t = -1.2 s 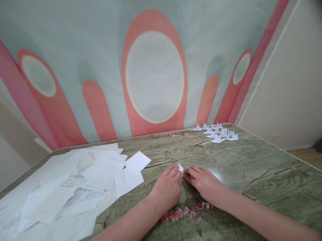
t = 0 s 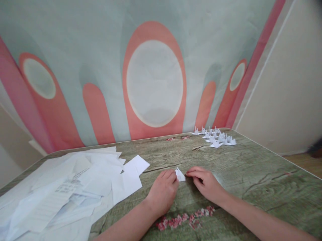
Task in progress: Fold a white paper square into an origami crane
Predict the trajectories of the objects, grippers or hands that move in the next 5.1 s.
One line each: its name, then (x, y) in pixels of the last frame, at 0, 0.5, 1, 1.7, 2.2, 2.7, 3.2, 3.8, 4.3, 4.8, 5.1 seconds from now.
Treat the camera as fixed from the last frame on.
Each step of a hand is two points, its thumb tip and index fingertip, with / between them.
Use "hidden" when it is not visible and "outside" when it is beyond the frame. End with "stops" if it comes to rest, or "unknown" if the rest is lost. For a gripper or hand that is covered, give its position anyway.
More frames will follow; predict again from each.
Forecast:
white origami crane: (180, 175) (178, 174) (175, 171) (177, 171) (177, 175) (177, 178) stops
left hand: (177, 187)/(179, 183) (174, 185)/(178, 184) (173, 180)/(174, 174) (175, 182)/(177, 178) (172, 179)/(174, 170) (173, 179)/(174, 180) (174, 180)/(174, 180) (172, 176)/(176, 175) (176, 182)/(177, 173) (177, 179)/(177, 180) (178, 180)/(179, 184)
right hand: (194, 178)/(185, 178) (182, 178)/(183, 176) (183, 177)/(183, 178) (180, 174)/(180, 176) (179, 176)/(181, 179) (179, 179)/(182, 181) (180, 179)/(183, 182) (180, 179)/(183, 182) (179, 179)/(183, 183) (180, 178)/(179, 180) (180, 178)/(179, 182)

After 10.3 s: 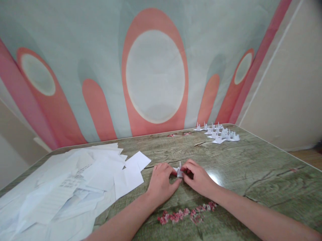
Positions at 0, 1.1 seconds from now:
left hand: (179, 180)/(177, 177) (171, 173)/(176, 173)

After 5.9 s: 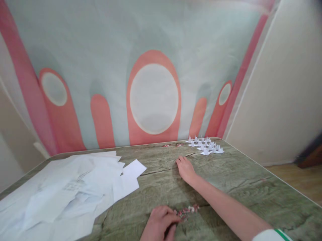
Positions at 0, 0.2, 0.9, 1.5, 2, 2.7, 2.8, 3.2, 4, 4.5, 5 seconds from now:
white paper square: (126, 185) (126, 185) (127, 187) (163, 194) (169, 192) (167, 188) (167, 189) (167, 188) (168, 189) stops
right hand: (179, 164)/(177, 164) (173, 193)/(169, 197) (174, 206)/(165, 207) (176, 201)/(168, 192) (177, 196)/(178, 201) (176, 186)/(178, 191) (175, 186)/(177, 191) (176, 185)/(177, 190) (175, 187)/(177, 191) (178, 190)/(179, 193) (178, 189)/(178, 191)

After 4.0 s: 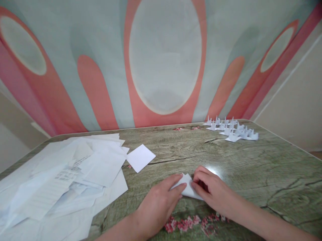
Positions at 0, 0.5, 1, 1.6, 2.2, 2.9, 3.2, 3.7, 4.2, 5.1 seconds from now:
left hand: (178, 197)/(188, 187) (181, 198)/(187, 194) (182, 197)/(189, 192) (182, 197)/(189, 193) (188, 206)/(194, 203) (180, 201)/(188, 194) (180, 200)/(189, 196) (179, 199)/(187, 191) (176, 195)/(188, 191) (178, 195)/(189, 190)
right hand: (195, 183)/(198, 190) (199, 187)/(201, 192) (199, 186)/(199, 189) (199, 184)/(189, 180) (196, 194)/(188, 187) (195, 194)/(187, 181) (193, 194)/(187, 181) (194, 193)/(190, 185) (193, 187)/(187, 176) (194, 185)/(186, 176)

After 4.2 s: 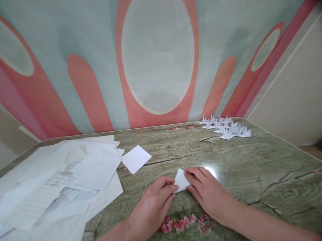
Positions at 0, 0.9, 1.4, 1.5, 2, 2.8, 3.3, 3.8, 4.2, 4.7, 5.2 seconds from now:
white paper square: (181, 182) (180, 181) (181, 179) (181, 179) (182, 178) (183, 178) (182, 179) (182, 178) (181, 178) (179, 178) (179, 175)
left hand: (172, 196)/(183, 191) (174, 196)/(184, 190) (178, 204)/(189, 190) (178, 205)/(188, 189) (177, 205)/(186, 188) (178, 204)/(185, 189) (179, 206)/(185, 189) (179, 206)/(184, 189) (179, 206)/(184, 189) (179, 205)/(184, 188) (181, 201)/(182, 183)
right hand: (189, 186)/(183, 176) (190, 185)/(182, 176) (190, 185)/(182, 176) (190, 185)/(182, 175) (192, 180)/(185, 174) (194, 172)/(188, 170) (198, 175)/(190, 172) (195, 173)/(190, 173) (194, 174)/(189, 175) (196, 186)/(180, 183) (192, 185)/(180, 181)

